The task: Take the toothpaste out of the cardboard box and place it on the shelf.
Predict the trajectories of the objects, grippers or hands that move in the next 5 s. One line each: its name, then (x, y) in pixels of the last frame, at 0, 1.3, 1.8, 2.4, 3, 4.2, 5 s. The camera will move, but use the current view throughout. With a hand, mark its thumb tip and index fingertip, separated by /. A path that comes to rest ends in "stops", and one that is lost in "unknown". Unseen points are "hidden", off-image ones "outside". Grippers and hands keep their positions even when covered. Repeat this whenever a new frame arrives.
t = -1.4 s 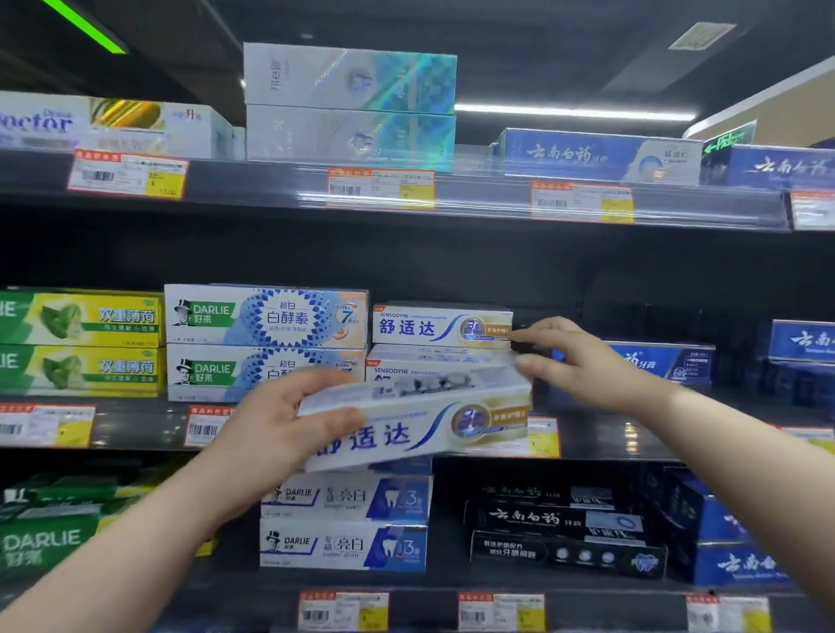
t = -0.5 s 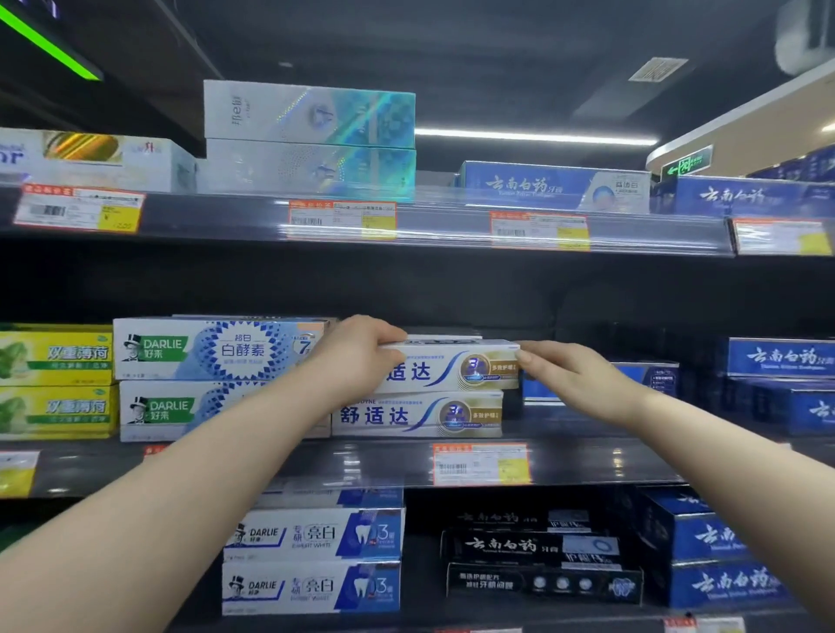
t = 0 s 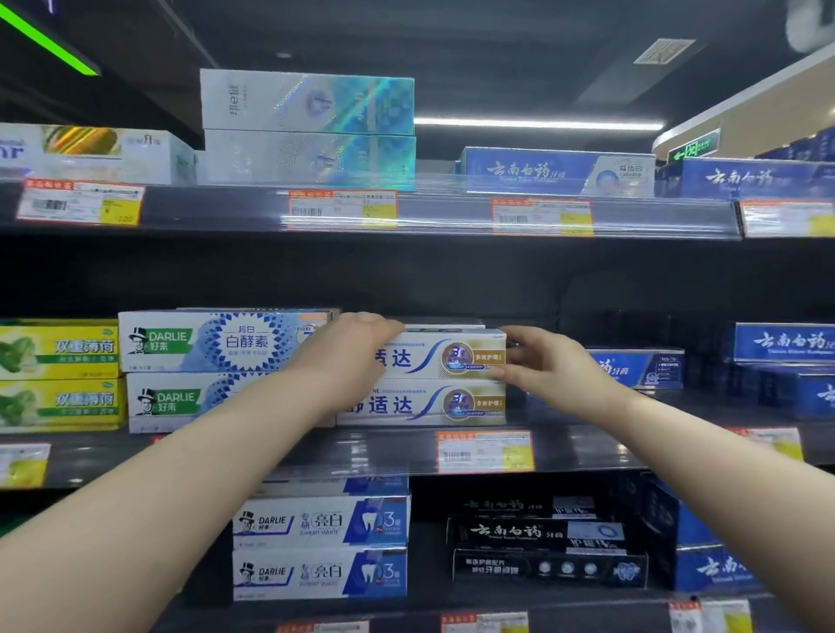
white Sensodyne toothpaste box: (424, 355) (419, 357) (419, 355) (415, 357) (419, 357) (414, 363) (289, 417)
left hand: (375, 354)/(403, 316) (366, 378)/(354, 337) (340, 403)/(331, 386) (359, 369)/(347, 314) (371, 372)/(355, 318) (370, 395)/(342, 317) unknown
right hand: (485, 374)/(482, 341) (486, 387)/(484, 353) (494, 396)/(487, 383) (482, 379)/(476, 373) (484, 380)/(478, 372) (510, 382)/(515, 335) outside

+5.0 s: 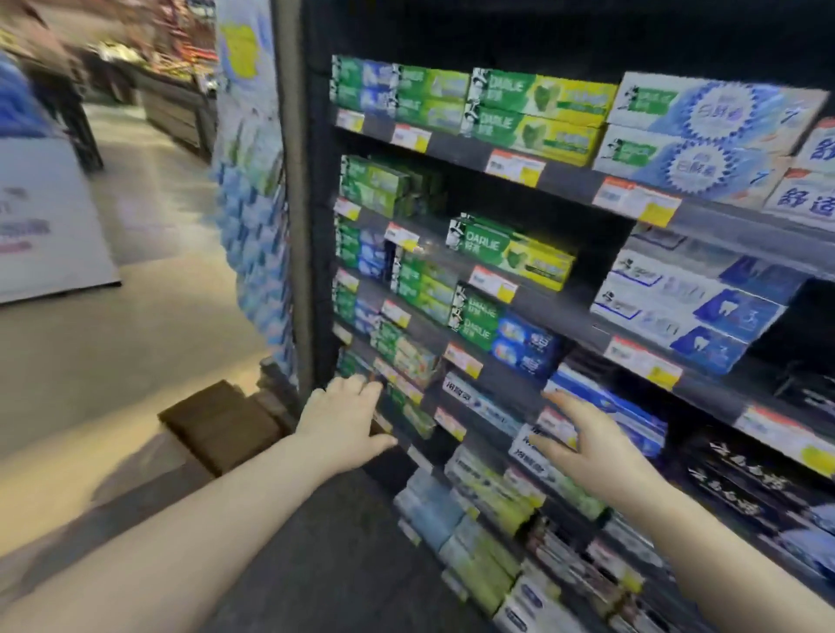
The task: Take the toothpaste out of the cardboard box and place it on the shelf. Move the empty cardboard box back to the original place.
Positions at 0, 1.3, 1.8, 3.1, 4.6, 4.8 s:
open brown cardboard box: (222, 428) (222, 428) (222, 428) (225, 425) (119, 337) (69, 386)
left hand: (402, 432)/(382, 377) (115, 330)/(113, 318) (153, 320)/(161, 317) (198, 410)/(204, 396) (149, 294)/(194, 284) (122, 327)/(188, 315)
right hand: (527, 433)/(536, 384) (193, 334)/(217, 331) (206, 331)/(230, 335) (242, 452)/(260, 457) (54, 397)/(41, 434) outside

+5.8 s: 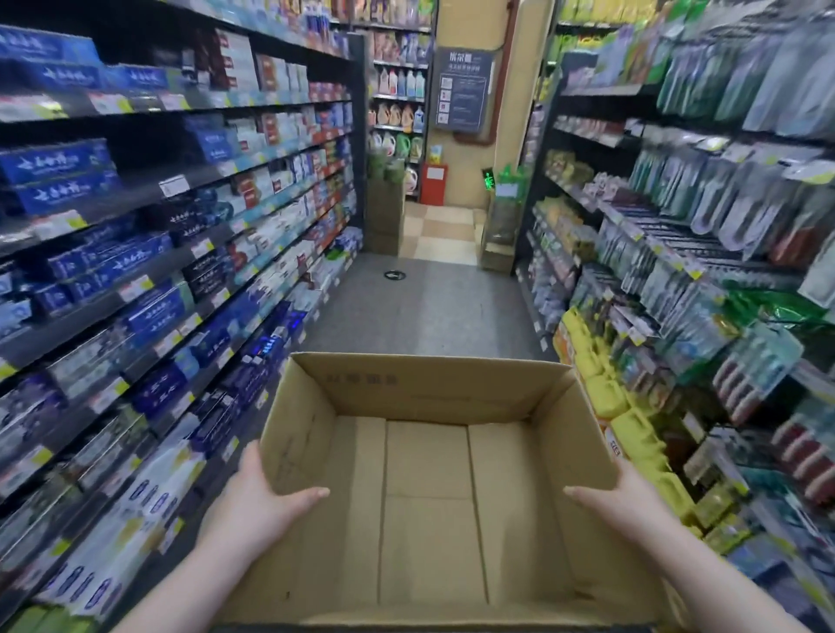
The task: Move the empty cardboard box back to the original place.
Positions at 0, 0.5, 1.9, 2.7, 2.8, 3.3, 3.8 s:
open brown cardboard box: (431, 493) (503, 331) (476, 202) (447, 179) (446, 177) (442, 175) (434, 174)
left hand: (329, 484)/(262, 439) (438, 332)/(395, 307) (446, 206)/(423, 199) (428, 182)/(407, 182) (426, 181)/(407, 181) stops
right hand: (558, 491)/(597, 468) (579, 342)/(600, 343) (507, 206)/(516, 209) (471, 182)/(477, 184) (469, 181)/(475, 183) (461, 177)/(467, 179) (448, 173)/(452, 175)

